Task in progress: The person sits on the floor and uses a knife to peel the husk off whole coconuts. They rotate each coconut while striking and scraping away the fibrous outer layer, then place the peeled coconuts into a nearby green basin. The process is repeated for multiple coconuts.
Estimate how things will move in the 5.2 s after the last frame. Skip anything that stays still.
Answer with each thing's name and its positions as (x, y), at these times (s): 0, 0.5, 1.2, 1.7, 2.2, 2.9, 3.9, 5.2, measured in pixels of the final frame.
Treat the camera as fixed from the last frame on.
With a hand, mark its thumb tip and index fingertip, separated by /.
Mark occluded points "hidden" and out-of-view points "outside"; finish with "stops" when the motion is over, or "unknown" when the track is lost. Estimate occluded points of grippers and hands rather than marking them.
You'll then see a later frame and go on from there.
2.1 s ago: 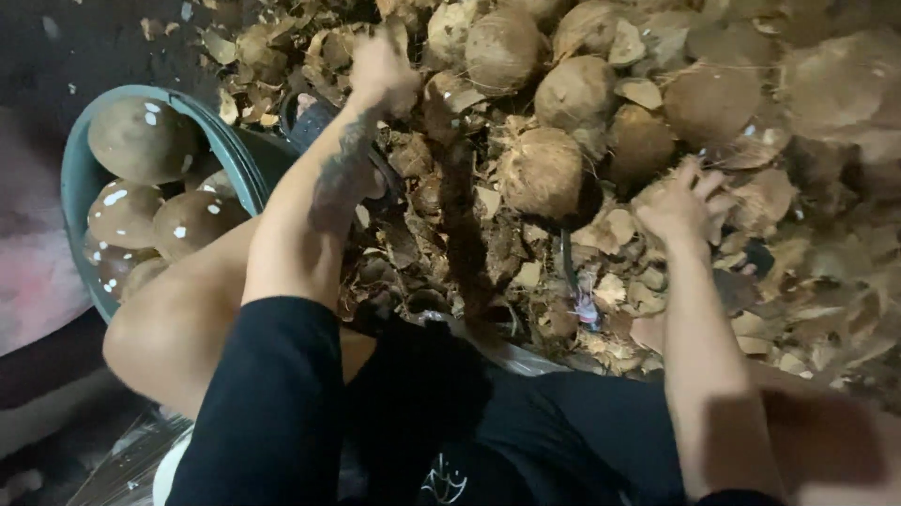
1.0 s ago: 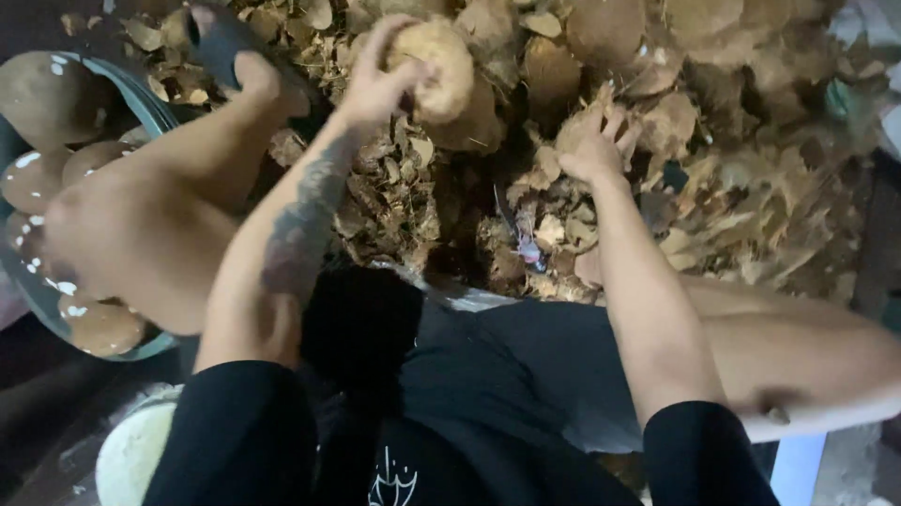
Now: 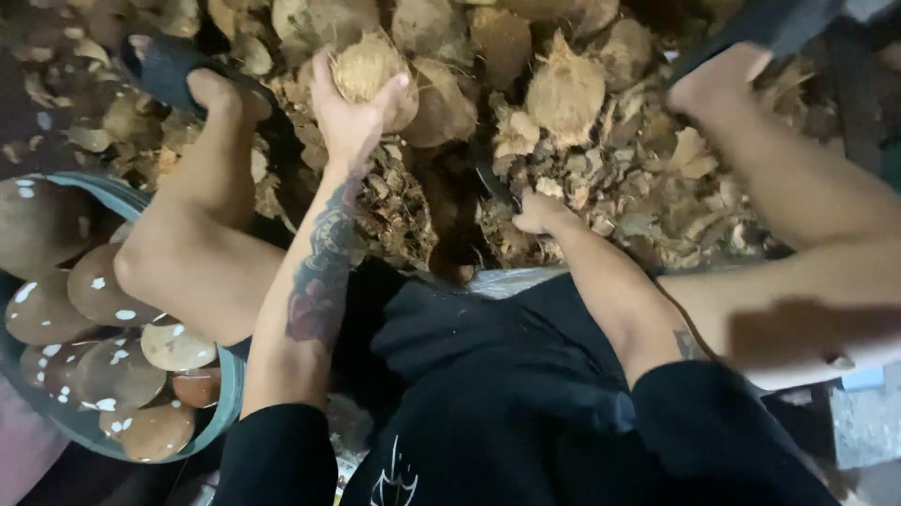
coconut: (373, 84) (336, 97) (404, 171) (366, 146) (423, 181) (360, 137) (394, 165) (380, 165)
curved knife with pink and black handle: (504, 194) (533, 174) (647, 243) (460, 172) (521, 111) (670, 34) (455, 229) (467, 207)
piece of coconut husk: hidden hidden hidden hidden (461, 134) (616, 47) hidden hidden
left hand: (402, 76)/(323, 47) (269, 79)/(338, 58) (388, 154)/(373, 134) (316, 131)/(347, 116) (417, 192)/(407, 137) (296, 129)/(357, 100) (356, 140)/(381, 130) (327, 140)/(370, 132)
right hand: (520, 220)/(527, 211) (547, 210)/(547, 209) (532, 218)/(524, 222) (475, 248)/(481, 262) (447, 156)/(469, 98) (596, 81)/(648, 20) (473, 278)/(478, 280) (478, 276)/(484, 276)

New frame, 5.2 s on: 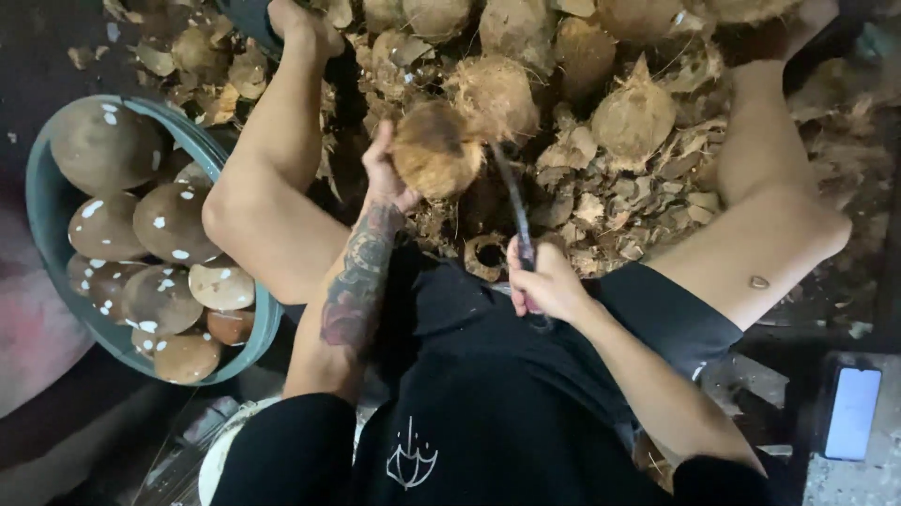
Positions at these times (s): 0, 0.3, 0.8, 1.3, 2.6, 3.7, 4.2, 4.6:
coconut: (435, 149) (426, 150) (440, 155) (444, 150) (439, 144) (458, 163) (456, 153) (456, 154)
curved knife with pink and black handle: (517, 214) (699, 364) (646, 371) (530, 249) (669, 294) (600, 251) (511, 229) (652, 243)
left hand: (392, 116)/(432, 113) (393, 120)/(425, 117) (412, 126)/(437, 122) (422, 115)/(443, 113) (409, 108)/(434, 101) (437, 130)/(462, 131) (422, 122)/(460, 114) (423, 130)/(454, 119)
right hand: (510, 280)/(516, 281) (534, 302)/(540, 302) (523, 327)/(521, 325) (508, 334)/(515, 341) (528, 308)/(553, 324) (519, 319)/(537, 333) (510, 292)/(516, 291) (560, 332)/(576, 309)

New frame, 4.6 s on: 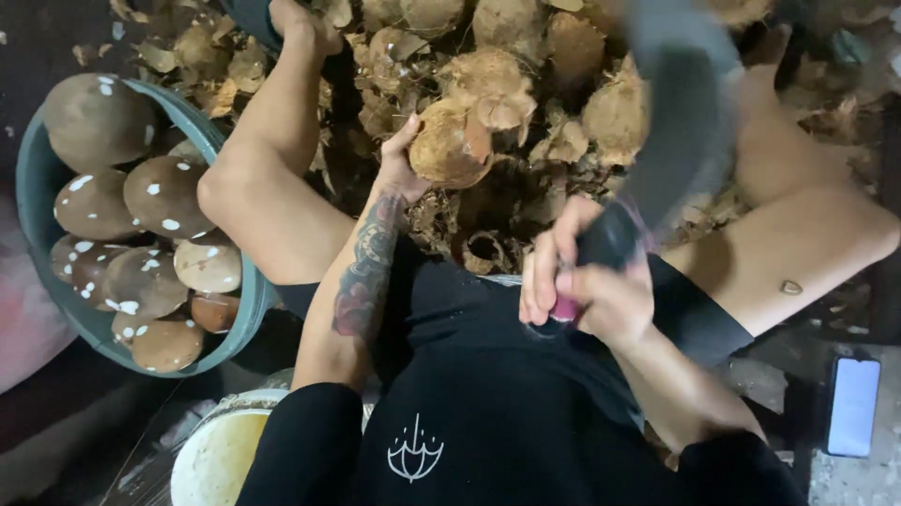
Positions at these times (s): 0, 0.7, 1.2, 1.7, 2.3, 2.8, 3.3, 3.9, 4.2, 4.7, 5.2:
curved knife with pink and black handle: (645, 190) (705, 348) (665, 244) (581, 181) (497, 216) (496, 196) (512, 219) (503, 193) (626, 181) (508, 228) (506, 216)
left hand: (418, 118)/(449, 110) (407, 109)/(438, 111) (408, 110)/(439, 115) (414, 114)/(442, 112) (443, 127)/(448, 107) (410, 105)/(441, 109) (460, 152)/(466, 108) (408, 103)/(430, 104) (415, 110)/(438, 113) (438, 131)/(447, 104) (400, 111)/(429, 107)
right hand: (554, 287)/(569, 265) (537, 272)/(546, 286) (540, 275)/(557, 286) (516, 284)/(528, 290) (494, 269)/(500, 267) (510, 254)/(515, 258) (491, 273)/(500, 292) (514, 256)/(518, 265) (533, 259)/(534, 266) (505, 282)/(512, 288) (514, 261)/(520, 273)

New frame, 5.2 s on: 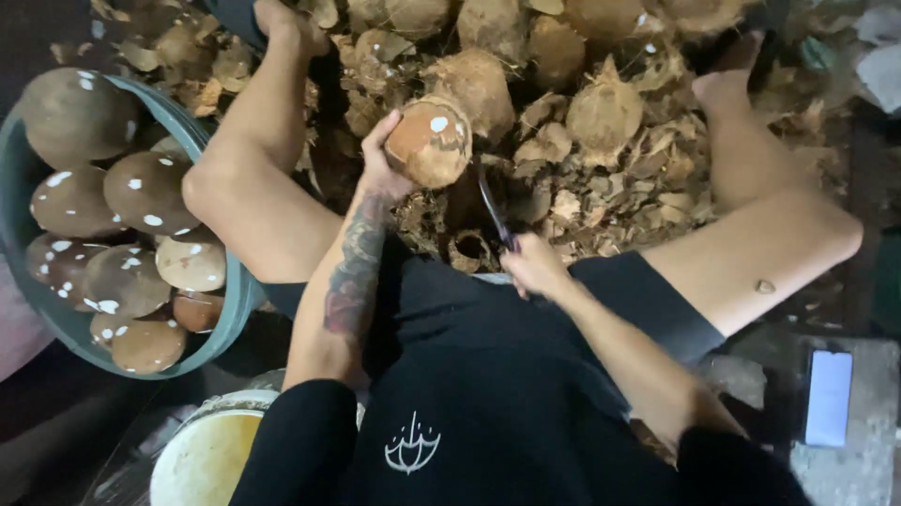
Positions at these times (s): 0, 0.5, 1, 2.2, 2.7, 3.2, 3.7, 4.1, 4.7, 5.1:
curved knife with pink and black handle: (497, 218) (488, 200) (690, 353) (692, 358) (661, 241) (586, 170) (499, 167) (518, 222) (491, 197) (494, 208)
left hand: (393, 113)/(421, 110) (413, 113)/(437, 126) (408, 116)/(432, 119) (397, 116)/(426, 117) (398, 112)/(425, 121) (393, 106)/(420, 113) (383, 105)/(415, 104) (366, 103)/(404, 96) (406, 111)/(431, 114) (392, 112)/(415, 98)
right hand: (505, 262)/(511, 274) (509, 242)/(516, 248) (506, 254)/(514, 271) (511, 253)/(513, 266) (523, 242)/(528, 248) (520, 252)/(520, 261) (505, 241)/(513, 248) (506, 259)/(511, 265) (501, 247)/(506, 254) (467, 282)/(476, 285)

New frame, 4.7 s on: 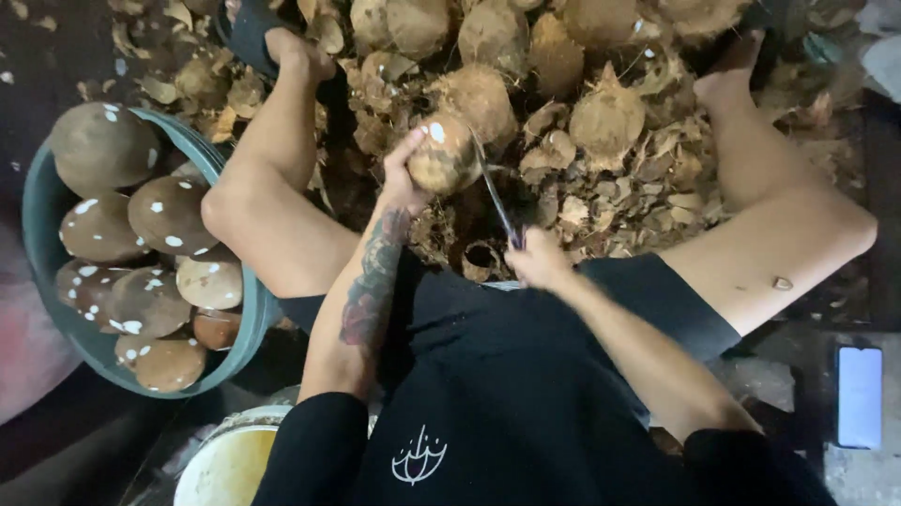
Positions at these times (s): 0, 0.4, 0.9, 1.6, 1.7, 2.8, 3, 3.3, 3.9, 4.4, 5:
coconut: (443, 155) (426, 139) (427, 147) (429, 143) (427, 134) (419, 143) (427, 155) (428, 161) (418, 152) (431, 149) (431, 148)
curved knife with pink and black handle: (497, 201) (498, 209) (501, 210) (517, 199) (537, 187) (526, 168) (688, 336) (514, 205) (519, 189) (515, 210) (515, 189)
left hand: (409, 122)/(433, 124) (395, 124)/(416, 109) (394, 118)/(425, 114) (381, 113)/(422, 112) (385, 112)/(420, 113) (388, 117)/(421, 117) (403, 125)/(429, 131) (394, 124)/(426, 122) (377, 120)/(415, 113) (403, 117)/(429, 121) (391, 118)/(419, 113)
right hand: (510, 249)/(516, 257) (475, 284)/(485, 287) (503, 254)/(513, 269) (519, 251)/(527, 265) (517, 233)/(531, 258) (524, 238)/(533, 252) (521, 229)/(527, 242) (519, 259)/(530, 267) (522, 249)/(532, 260) (517, 257)/(524, 263) (520, 247)/(534, 256)

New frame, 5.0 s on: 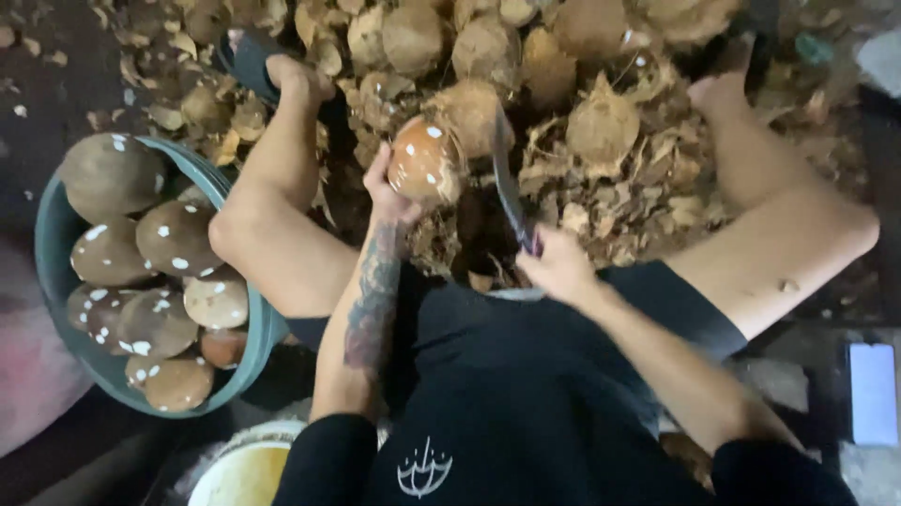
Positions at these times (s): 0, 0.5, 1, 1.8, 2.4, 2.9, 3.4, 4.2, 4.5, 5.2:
coconut: (427, 160) (422, 159) (424, 166) (419, 164) (419, 163) (432, 172) (429, 173) (420, 164) (424, 172) (397, 152)
curved knife with pink and black handle: (511, 197) (519, 222) (512, 231) (585, 174) (556, 179) (501, 227) (499, 218) (691, 356) (494, 224) (519, 180)
left hand: (386, 133)/(413, 127) (389, 128)/(421, 128) (390, 131)/(419, 131) (382, 129)/(420, 135) (368, 137)/(400, 134) (402, 131)/(423, 134) (407, 145)/(430, 148) (397, 144)/(420, 144) (377, 136)/(416, 130) (355, 127)/(394, 121)
right hand: (518, 254)/(533, 262) (516, 261)/(522, 269) (510, 265)/(512, 271) (530, 249)/(533, 254) (509, 259)/(523, 259) (505, 270)/(511, 273) (512, 262)/(522, 277) (495, 273)/(508, 274) (498, 272)/(504, 277) (503, 252)/(509, 262)

